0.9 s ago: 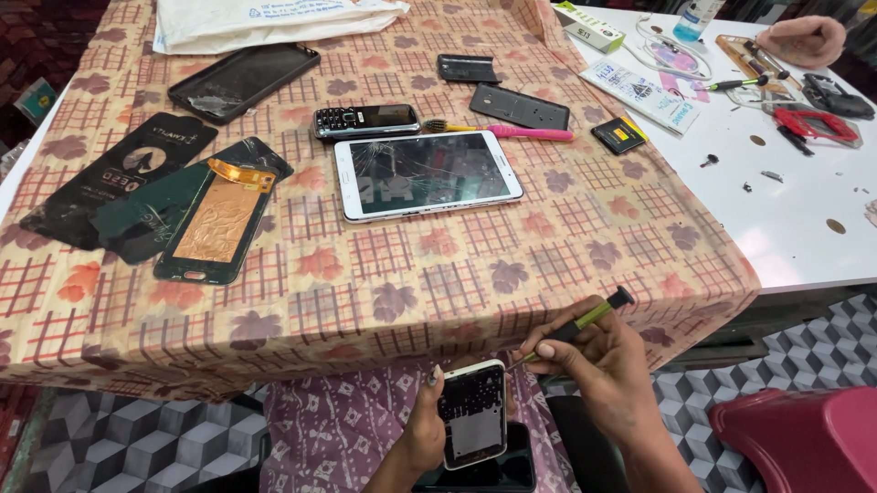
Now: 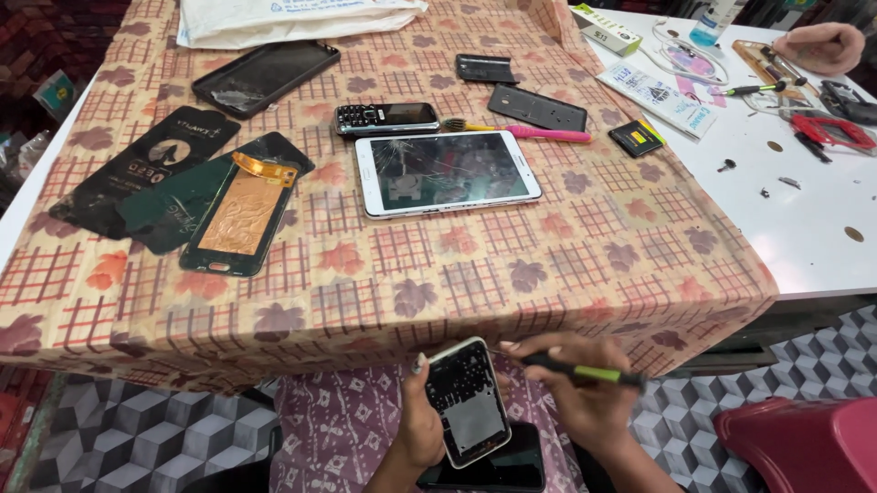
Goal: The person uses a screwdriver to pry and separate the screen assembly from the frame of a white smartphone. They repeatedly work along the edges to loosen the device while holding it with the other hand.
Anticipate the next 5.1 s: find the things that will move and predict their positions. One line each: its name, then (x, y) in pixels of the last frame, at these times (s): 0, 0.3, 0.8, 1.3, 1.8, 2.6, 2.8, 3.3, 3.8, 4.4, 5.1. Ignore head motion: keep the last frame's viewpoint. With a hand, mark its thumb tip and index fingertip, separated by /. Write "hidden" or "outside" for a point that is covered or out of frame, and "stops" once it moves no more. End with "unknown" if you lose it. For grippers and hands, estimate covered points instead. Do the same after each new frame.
white smartphone frame: (466, 404) (477, 413) (474, 408) (439, 391) (440, 401) (414, 399) (411, 401) (398, 404) (418, 404) (425, 409) (415, 402)
black and green screwdriver: (573, 370) (589, 335) (604, 320) (559, 351) (574, 350) (560, 449) (550, 444) (514, 443) (512, 447) (506, 456) (494, 452)
left hand: (422, 362)/(467, 358) (448, 379)/(483, 377) (396, 354)/(493, 364) (328, 391)/(420, 334) (489, 445)/(468, 343) (437, 455)/(436, 343) (437, 451)/(437, 342) (431, 447)/(434, 343) (439, 447)/(442, 347) (449, 445)/(449, 352) (445, 439)/(447, 350)
right hand: (531, 370)/(549, 354) (557, 345)/(562, 331) (589, 328)/(589, 298) (528, 377)/(546, 367) (541, 368)/(555, 358) (571, 458)/(568, 428) (550, 453)/(555, 420) (525, 466)/(529, 444) (509, 457)/(510, 449) (498, 458)/(496, 446) (514, 471)/(494, 460)

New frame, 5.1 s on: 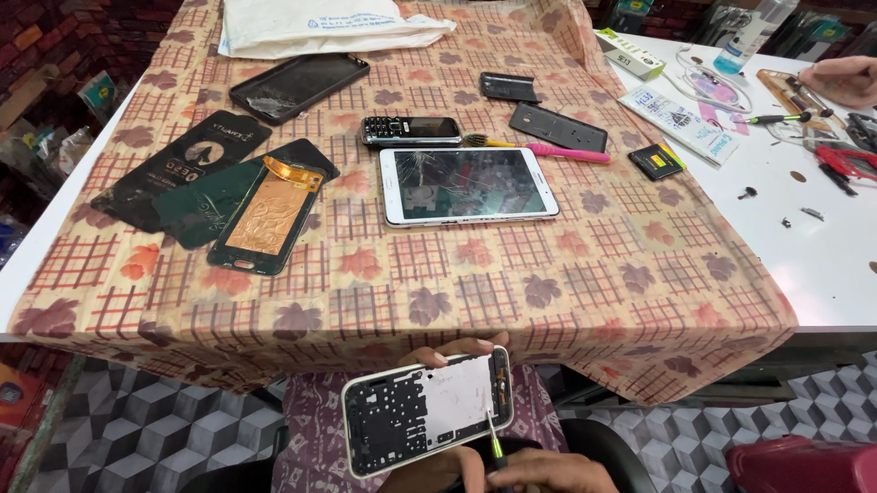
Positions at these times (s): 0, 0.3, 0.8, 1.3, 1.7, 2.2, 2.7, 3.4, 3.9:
white smartphone frame: (428, 409) (442, 418) (444, 419) (440, 418) (439, 414) (462, 397) (484, 402) (503, 414) (505, 417)
black and green screwdriver: (502, 466) (520, 458) (525, 454) (523, 456) (522, 455) (589, 448) (573, 435) (548, 414) (552, 417)
left hand: (456, 449)/(460, 360) (454, 451)/(457, 362) (460, 466)/(458, 368) (451, 461)/(457, 362) (440, 449)/(465, 363) (392, 439)/(493, 359) (426, 396)/(513, 363) (460, 390)/(501, 389) (474, 371)/(530, 403)
right hand: (522, 487)/(501, 474) (519, 462)/(514, 436) (516, 453)/(515, 430) (512, 452)/(514, 433) (512, 453)/(512, 433) (567, 459)/(570, 423) (556, 436)/(536, 397) (556, 422)/(555, 401) (553, 421)/(562, 409)

